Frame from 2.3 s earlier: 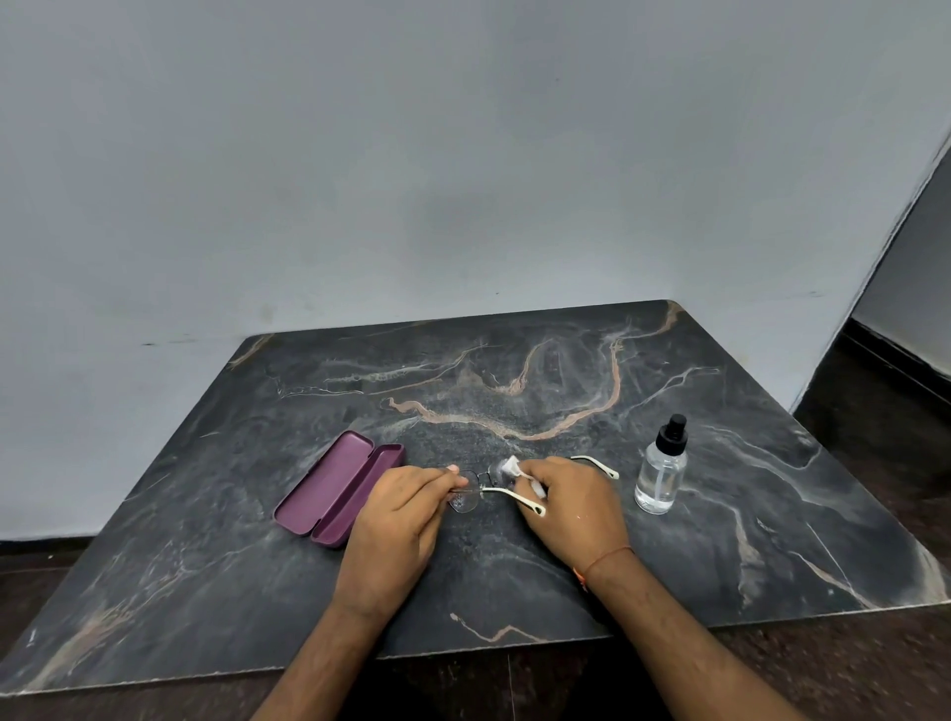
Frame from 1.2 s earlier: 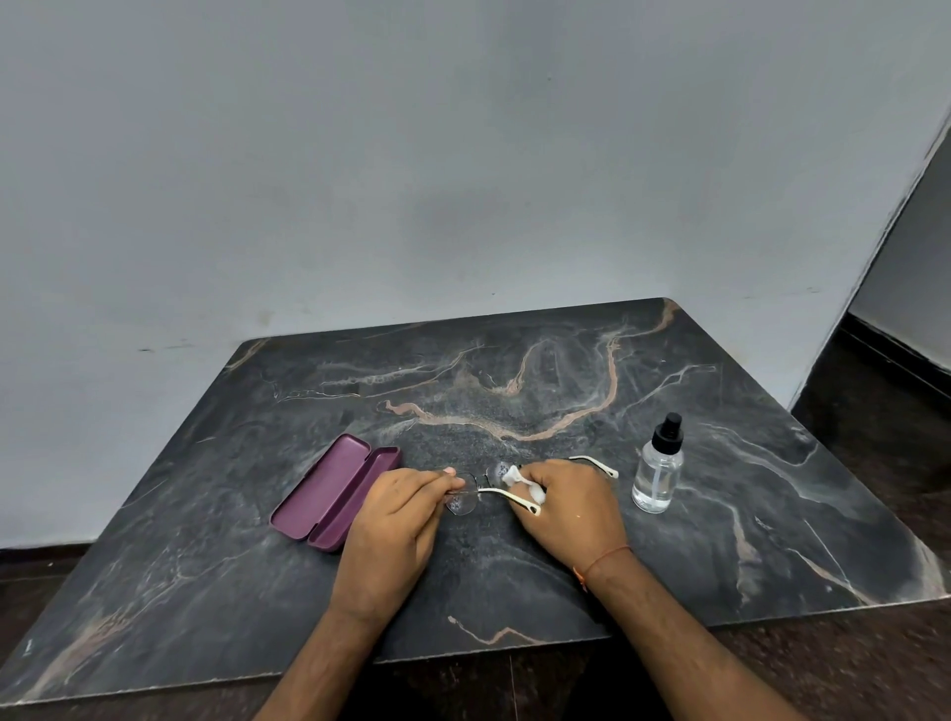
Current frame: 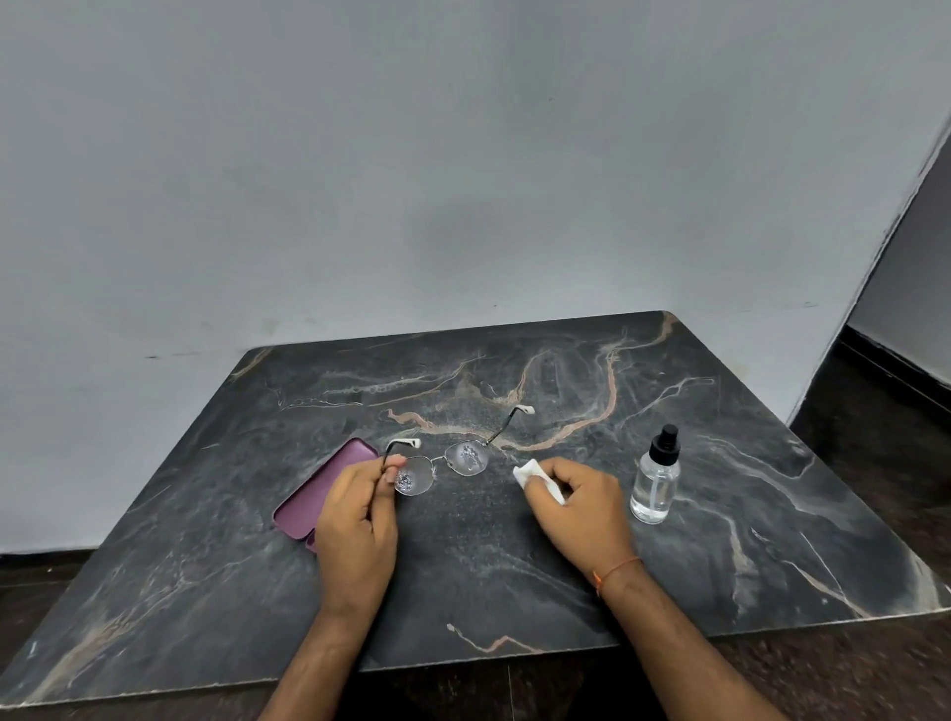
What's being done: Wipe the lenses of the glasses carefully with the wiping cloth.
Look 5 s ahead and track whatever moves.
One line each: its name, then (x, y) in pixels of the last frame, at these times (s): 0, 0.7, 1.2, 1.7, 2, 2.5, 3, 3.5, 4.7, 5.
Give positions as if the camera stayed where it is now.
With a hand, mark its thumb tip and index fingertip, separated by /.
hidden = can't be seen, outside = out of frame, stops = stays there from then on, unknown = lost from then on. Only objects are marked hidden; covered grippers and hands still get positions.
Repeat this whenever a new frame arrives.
metal-framed glasses: (441, 462) (435, 445) (466, 453) (458, 443) (470, 486) (476, 504) (484, 502) (492, 477) (497, 471) (481, 466)
white wiping cloth: (536, 477) (530, 501) (500, 489) (509, 455) (500, 489) (498, 501) (506, 499) (530, 454) (467, 503) (475, 493)
left hand: (387, 473)/(399, 463) (421, 485)/(428, 464) (510, 498)/(514, 482) (427, 490)/(443, 507) (422, 512)/(407, 455) (443, 519)/(456, 518) (455, 510)/(467, 518) (452, 497)/(464, 514) (451, 497)/(469, 504) (440, 490)/(455, 506)
right hand: (523, 474)/(526, 487) (526, 489)/(522, 496) (495, 477)/(482, 473) (502, 457)/(499, 463) (506, 479)/(504, 480) (502, 489)/(504, 494) (509, 488)/(517, 493) (530, 455)/(523, 452) (486, 522)/(472, 492) (490, 514)/(477, 484)

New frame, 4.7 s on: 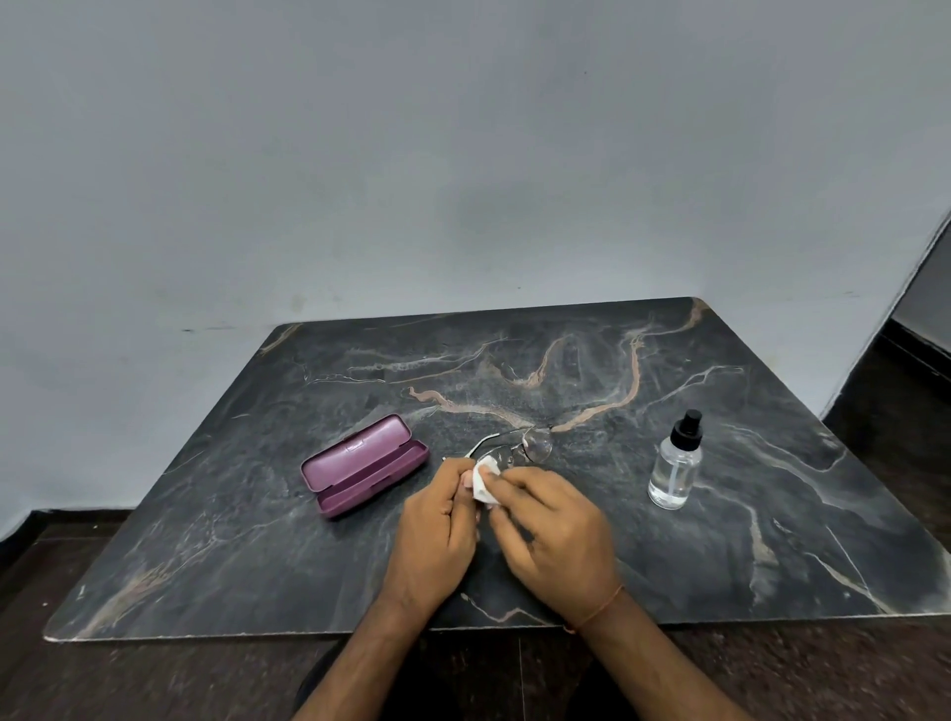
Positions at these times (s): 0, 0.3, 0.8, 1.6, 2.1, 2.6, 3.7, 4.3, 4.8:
metal-framed glasses: (516, 449) (500, 443) (499, 442) (489, 455) (505, 448) (501, 447) (492, 461) (500, 461) (486, 455)
white wiping cloth: (484, 479) (493, 470) (477, 484) (505, 463) (492, 473) (483, 484) (522, 451) (543, 450) (522, 455)
left hand: (469, 472)/(486, 480) (459, 465)/(473, 481) (455, 464)/(473, 480) (483, 478)/(492, 493) (473, 472)/(482, 488) (462, 467)/(472, 484) (454, 463)/(465, 486) (455, 467)/(467, 489) (443, 461)/(451, 487)
right hand: (503, 498)/(490, 468) (507, 491)/(495, 461) (497, 502)/(482, 476) (518, 482)/(508, 452) (509, 490)/(496, 466) (500, 497)/(487, 477) (532, 471)/(522, 444) (544, 466)/(539, 444) (531, 473)/(521, 450)

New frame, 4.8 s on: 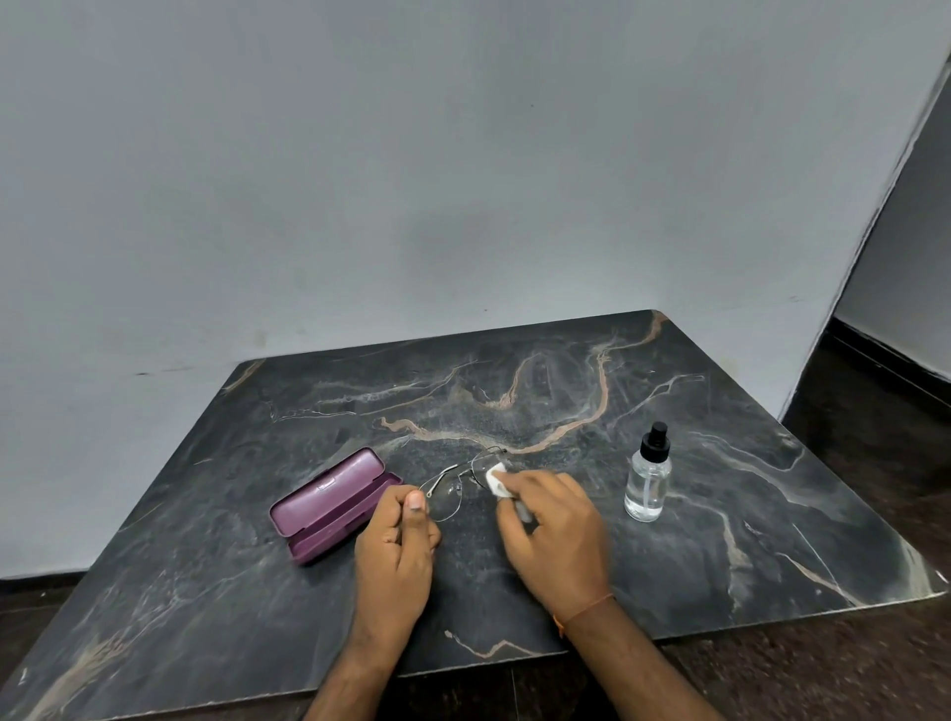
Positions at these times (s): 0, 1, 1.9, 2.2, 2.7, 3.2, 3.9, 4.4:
metal-framed glasses: (461, 483) (466, 495) (475, 476) (486, 489) stops
white wiping cloth: (498, 480) (497, 483) (527, 488) (527, 492) (518, 486) (527, 488) (515, 495) (523, 501)
left hand: (417, 493)/(427, 520) (435, 499)/(445, 522) (418, 490)/(434, 516) (432, 493)/(448, 521) stops
right hand: (508, 498)/(497, 475) (504, 493)/(492, 471) (530, 481)/(521, 466) (537, 470)/(515, 471) (532, 476)/(505, 472) (529, 477)/(512, 471) (530, 473)/(495, 476) (533, 483)/(502, 486)

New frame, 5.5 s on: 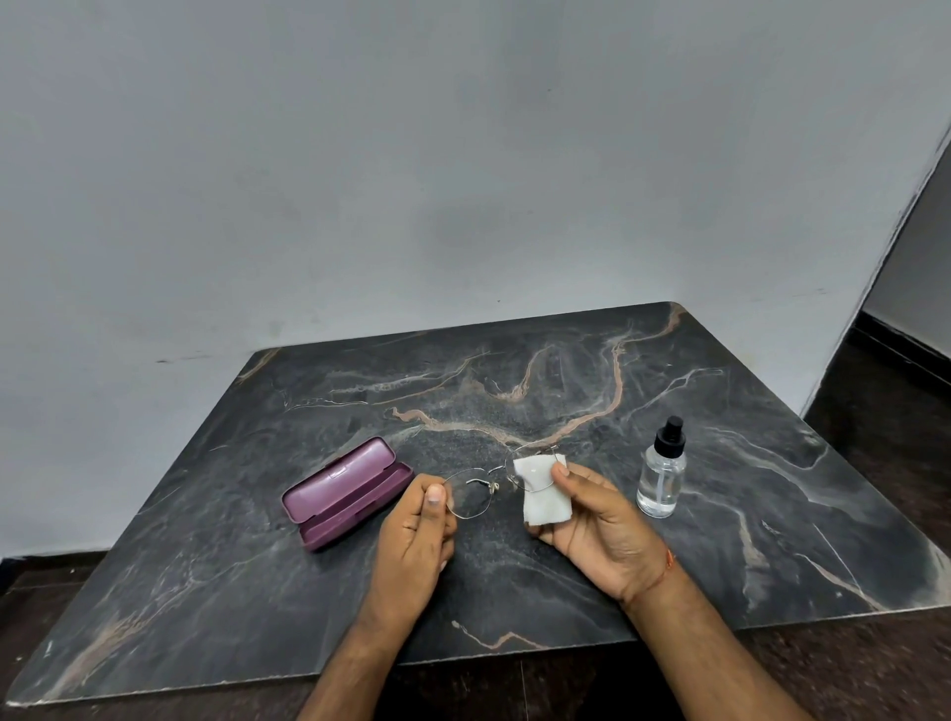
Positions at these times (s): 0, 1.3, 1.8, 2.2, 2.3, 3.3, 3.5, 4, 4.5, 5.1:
metal-framed glasses: (493, 485) (481, 458) (507, 463) (511, 457) (512, 455) (487, 456) (489, 455) (484, 462) (520, 472) (519, 469)
white wiping cloth: (542, 489) (564, 464) (503, 476) (487, 478) (492, 475) (473, 495) (477, 495) (504, 499) (495, 506) (498, 508)
right hand: (547, 474)/(515, 470) (565, 457)/(552, 444) (506, 496)/(501, 456) (497, 508)/(486, 460) (497, 504)/(489, 455) (488, 518)/(470, 477) (492, 518)/(474, 478) (512, 488)/(498, 487) (498, 497)/(477, 489) (496, 492)/(476, 491)

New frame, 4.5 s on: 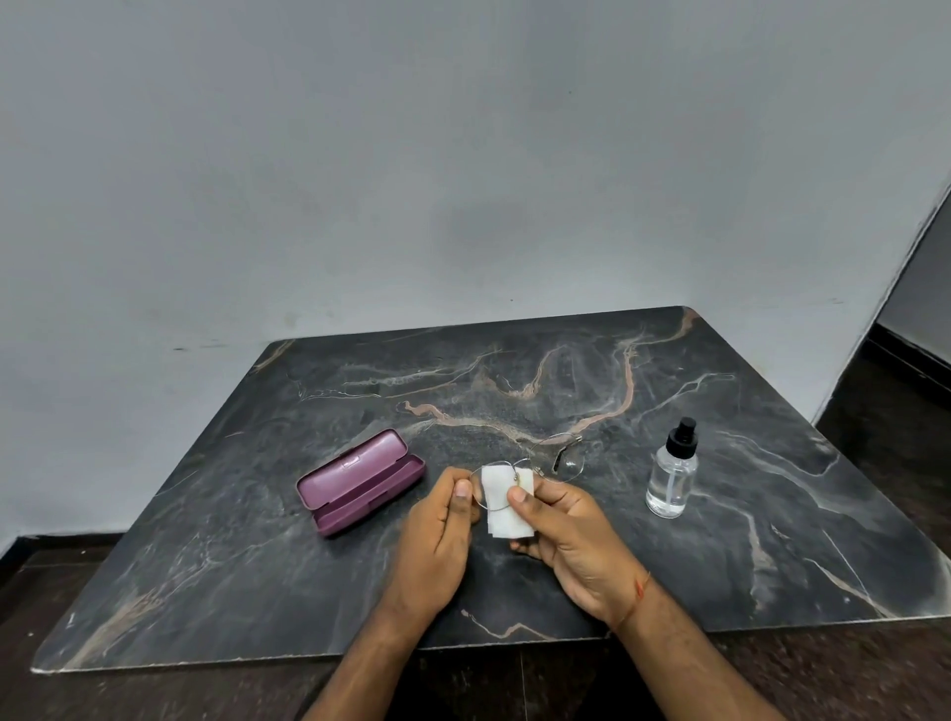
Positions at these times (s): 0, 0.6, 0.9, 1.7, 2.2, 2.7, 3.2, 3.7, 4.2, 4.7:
metal-framed glasses: (532, 467) (530, 464) (528, 464) (506, 471) (513, 461) (546, 485) (541, 515) (470, 533) stops
white wiping cloth: (507, 500) (511, 501) (499, 500) (522, 510) (565, 531) (625, 526) (618, 525) (612, 516) (505, 496) (447, 511)
left hand: (469, 478)/(479, 505) (472, 484)/(482, 512) (471, 482)/(490, 501) (451, 476)/(468, 502) (461, 475)/(475, 498) (486, 501)/(491, 516) (480, 526)/(482, 522) (478, 530)/(477, 493) (519, 575)/(499, 484) (428, 527)/(468, 506)
right hand: (510, 490)/(490, 483) (509, 485)/(488, 484) (513, 489)/(481, 488) (511, 497)/(491, 490) (566, 528)/(541, 512) (622, 509)/(603, 504) (608, 514)/(594, 501) (610, 530)/(595, 504) (506, 520)/(496, 487) (451, 543)/(449, 514)

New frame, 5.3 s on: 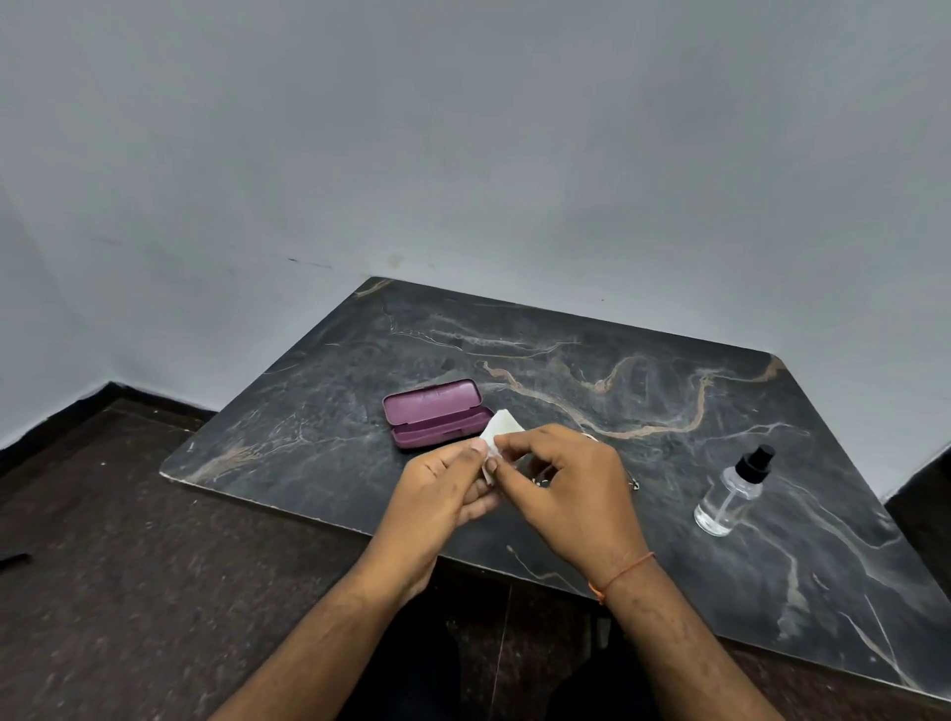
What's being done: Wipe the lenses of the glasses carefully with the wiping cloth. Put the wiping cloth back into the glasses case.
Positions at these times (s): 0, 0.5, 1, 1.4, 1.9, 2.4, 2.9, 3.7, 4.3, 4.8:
white wiping cloth: (501, 439) (468, 425) (455, 416) (438, 406) (442, 410) (441, 424) (433, 428) (439, 434) (448, 429) (448, 429)
left hand: (478, 445)/(514, 449) (445, 425)/(473, 423) (407, 413)/(437, 421) (413, 406)/(404, 415) (410, 410)/(394, 430) (398, 436)/(393, 440) (394, 438)/(390, 435) (394, 443)/(394, 433) (410, 421)/(409, 412) (523, 482)/(521, 449)
right hand: (492, 463)/(495, 447) (490, 424)/(488, 425) (489, 380)/(477, 391) (461, 396)/(475, 383) (471, 402)/(482, 385) (472, 424)/(476, 404) (471, 420)/(468, 416) (484, 412)/(478, 418) (639, 475)/(636, 459) (633, 493)/(634, 471)

